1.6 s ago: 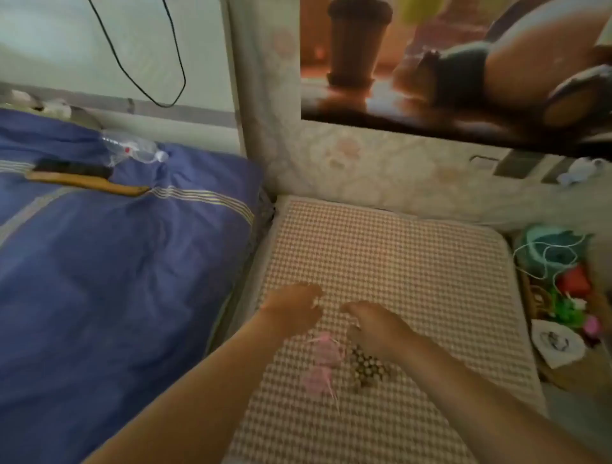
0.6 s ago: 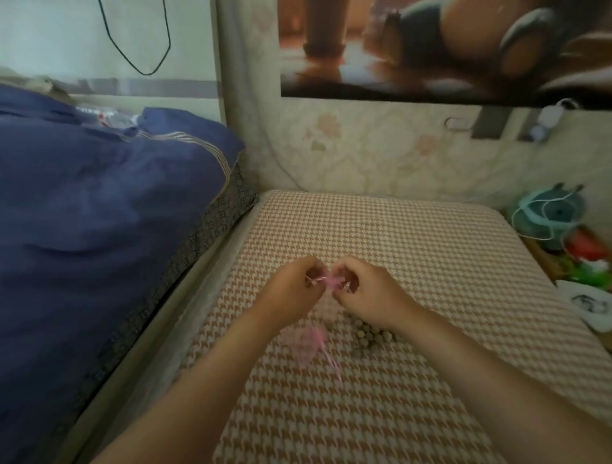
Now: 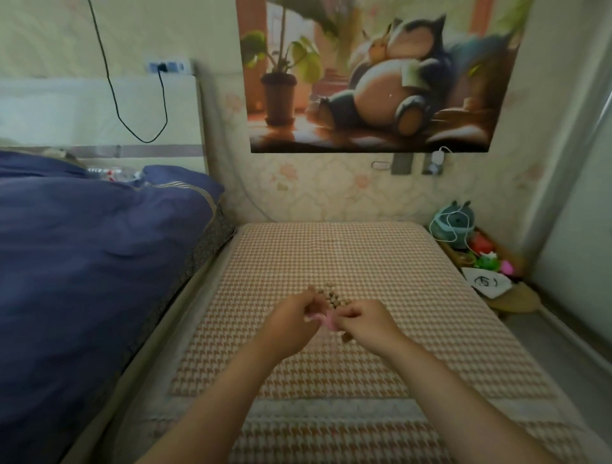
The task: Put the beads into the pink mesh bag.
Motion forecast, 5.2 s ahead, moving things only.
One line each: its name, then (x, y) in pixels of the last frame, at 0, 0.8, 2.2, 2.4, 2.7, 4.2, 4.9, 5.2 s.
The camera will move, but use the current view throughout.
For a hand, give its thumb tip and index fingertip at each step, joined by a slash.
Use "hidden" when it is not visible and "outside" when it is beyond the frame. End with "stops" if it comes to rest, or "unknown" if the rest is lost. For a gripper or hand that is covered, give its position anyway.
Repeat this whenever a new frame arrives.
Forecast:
pink mesh drawstring bag: (330, 325) (331, 313) (319, 336) (326, 323) (321, 314) (280, 305) (298, 321) (299, 320)
left hand: (321, 319)/(327, 307) (324, 307)/(327, 313) (321, 333)/(311, 326) (322, 317)/(324, 293) (291, 326)/(298, 304) (275, 299)/(279, 302) (294, 304)/(302, 304) (293, 305)/(298, 304)
right hand: (328, 318)/(328, 322) (328, 302)/(333, 297) (321, 331)/(327, 330) (329, 326)/(335, 328) (328, 311)/(330, 314) (303, 305)/(300, 310) (293, 302)/(292, 296) (293, 303)/(294, 303)

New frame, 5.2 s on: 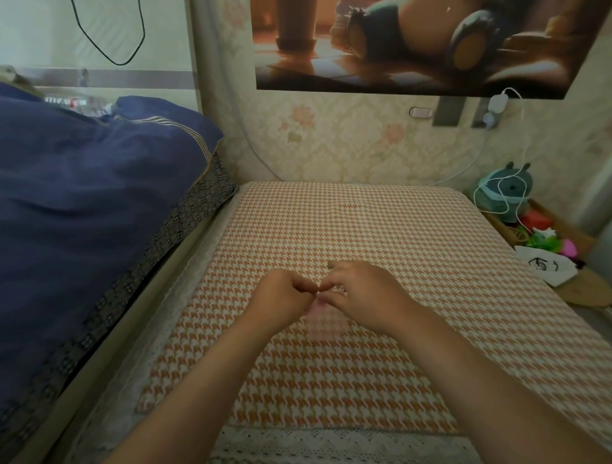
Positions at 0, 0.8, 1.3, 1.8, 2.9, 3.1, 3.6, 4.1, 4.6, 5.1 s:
pink mesh drawstring bag: (326, 319) (315, 311) (328, 314) (322, 316) (385, 317) (384, 316) (384, 318) (375, 307) (352, 304) (350, 304)
small wooden bead: hidden hidden hidden hidden hidden hidden hidden hidden (382, 293) (376, 273)
left hand: (315, 293)/(322, 291) (314, 296)/(315, 287) (327, 297)/(339, 288) (324, 297)/(328, 287) (352, 302)/(355, 296) (353, 282)/(360, 280) (390, 289)/(389, 288) (372, 275)/(356, 296) (343, 283)/(352, 283) (343, 284)/(350, 279)
right hand: (315, 291)/(316, 288) (341, 310)/(334, 307) (326, 290)/(327, 288) (332, 296)/(322, 298) (394, 291)/(401, 306) (394, 289)/(400, 305) (393, 292)/(390, 307) (388, 288)/(380, 289) (386, 291)/(378, 284) (374, 273)/(373, 266)

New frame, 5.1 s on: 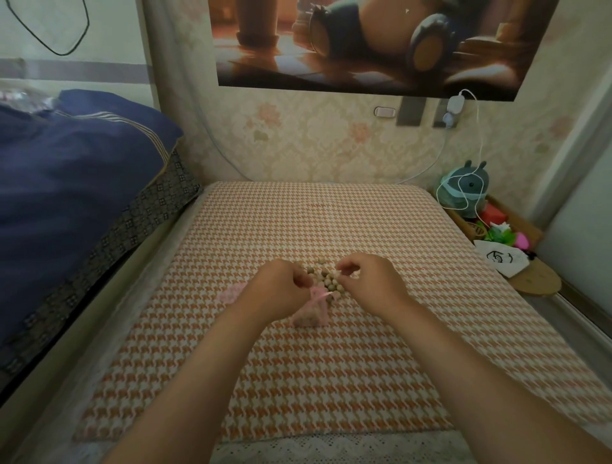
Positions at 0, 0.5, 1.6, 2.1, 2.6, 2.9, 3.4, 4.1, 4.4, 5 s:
pink mesh drawstring bag: (312, 306) (307, 302) (291, 308) (312, 301) (339, 305) (339, 306) (340, 307) (296, 294) (293, 298) (291, 299)
small wooden bead: (338, 273) (310, 273) hidden hidden hidden hidden hidden hidden hidden hidden
left hand: (304, 285)/(312, 280) (292, 284)/(301, 277) (283, 286)/(293, 275) (289, 268)/(293, 265) (305, 298)/(317, 295) (307, 288)/(307, 285) (350, 279)/(344, 276) (286, 274)/(294, 276) (283, 278)/(293, 275) (288, 288)/(294, 273)
right hand: (336, 272)/(336, 266) (314, 272)/(306, 269) (280, 279)/(278, 273) (321, 280)/(316, 290) (344, 280)/(333, 292) (345, 279)/(333, 289) (350, 282)/(340, 292) (330, 278)/(321, 276) (326, 294)/(319, 292) (289, 269)/(293, 263)

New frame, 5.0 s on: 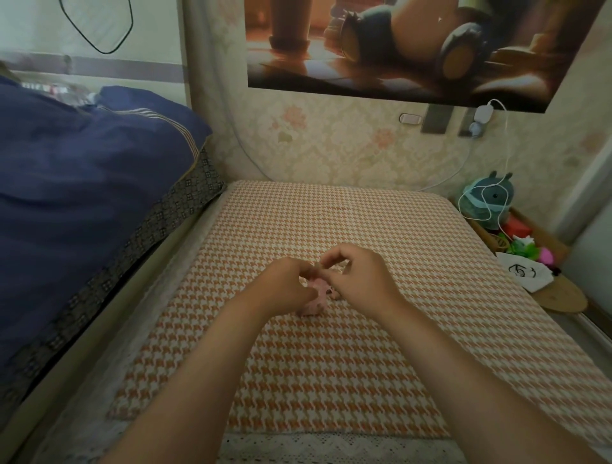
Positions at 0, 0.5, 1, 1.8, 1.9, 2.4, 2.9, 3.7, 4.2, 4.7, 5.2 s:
pink mesh drawstring bag: (316, 298) (314, 296) (329, 300) (331, 303) (331, 304) (357, 301) (359, 300) (363, 301) (343, 292) (340, 291) (335, 293)
small wooden bead: hidden hidden (352, 290) (333, 279) hidden hidden hidden hidden hidden hidden hidden
left hand: (313, 287)/(320, 273) (309, 283)/(315, 271) (330, 285)/(330, 277) (332, 286)/(335, 278) (333, 284)/(337, 276) (330, 292)/(342, 291) (329, 288)/(334, 286) (355, 279)/(362, 275) (340, 277)/(342, 272) (340, 278)/(343, 270) (331, 271)/(340, 271)
right hand: (317, 268)/(320, 263) (343, 266)/(335, 264) (355, 294)/(355, 291) (331, 277)/(328, 277) (332, 279)/(325, 281) (368, 279)/(367, 297) (372, 280)/(361, 285) (374, 280)/(362, 278) (390, 291)/(376, 277) (367, 283)/(363, 279) (336, 274)/(333, 270)

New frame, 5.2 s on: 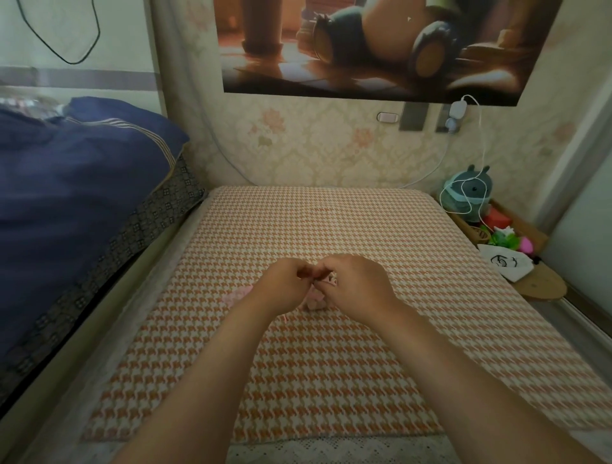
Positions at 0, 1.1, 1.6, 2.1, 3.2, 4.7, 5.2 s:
pink mesh drawstring bag: (316, 296) (332, 296) (334, 295) (344, 296) (327, 291) (323, 294) (321, 294)
left hand: (311, 274)/(320, 273) (297, 289)/(305, 283) (342, 263)/(340, 260) (349, 283)/(348, 278) (325, 280)/(324, 270) (298, 284)/(303, 280) (305, 275)/(304, 275)
right hand: (315, 276)/(311, 272) (340, 274)/(329, 279) (344, 275)/(335, 280) (350, 281)/(339, 283) (349, 277)/(346, 271) (333, 273)/(323, 275) (332, 275)/(321, 281)

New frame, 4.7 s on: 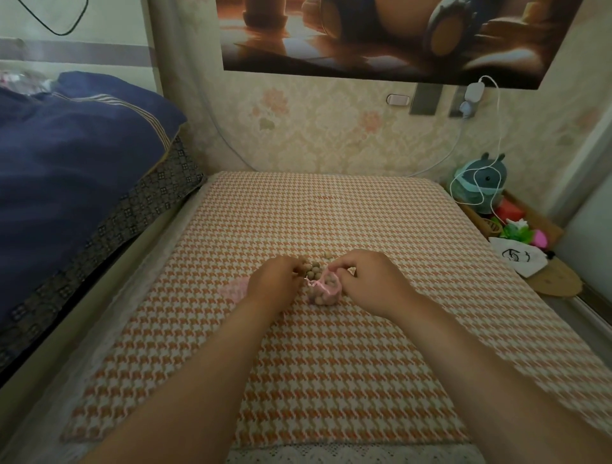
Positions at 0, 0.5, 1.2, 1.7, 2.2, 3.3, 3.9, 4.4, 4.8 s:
left hand: (299, 276)/(304, 271) (307, 267)/(305, 267) (334, 271)/(332, 262) (317, 268)/(327, 269) (323, 268)/(326, 264) (296, 275)/(316, 262) (321, 244)/(317, 242) (339, 279)/(340, 270) (326, 272)/(333, 273)
right hand: (337, 266)/(326, 267) (336, 267)/(323, 274) (350, 261)/(336, 258) (347, 285)/(342, 286) (336, 255)/(335, 249) (335, 268)/(328, 280) (338, 269)/(326, 270) (346, 269)/(338, 279) (353, 277)/(344, 273)

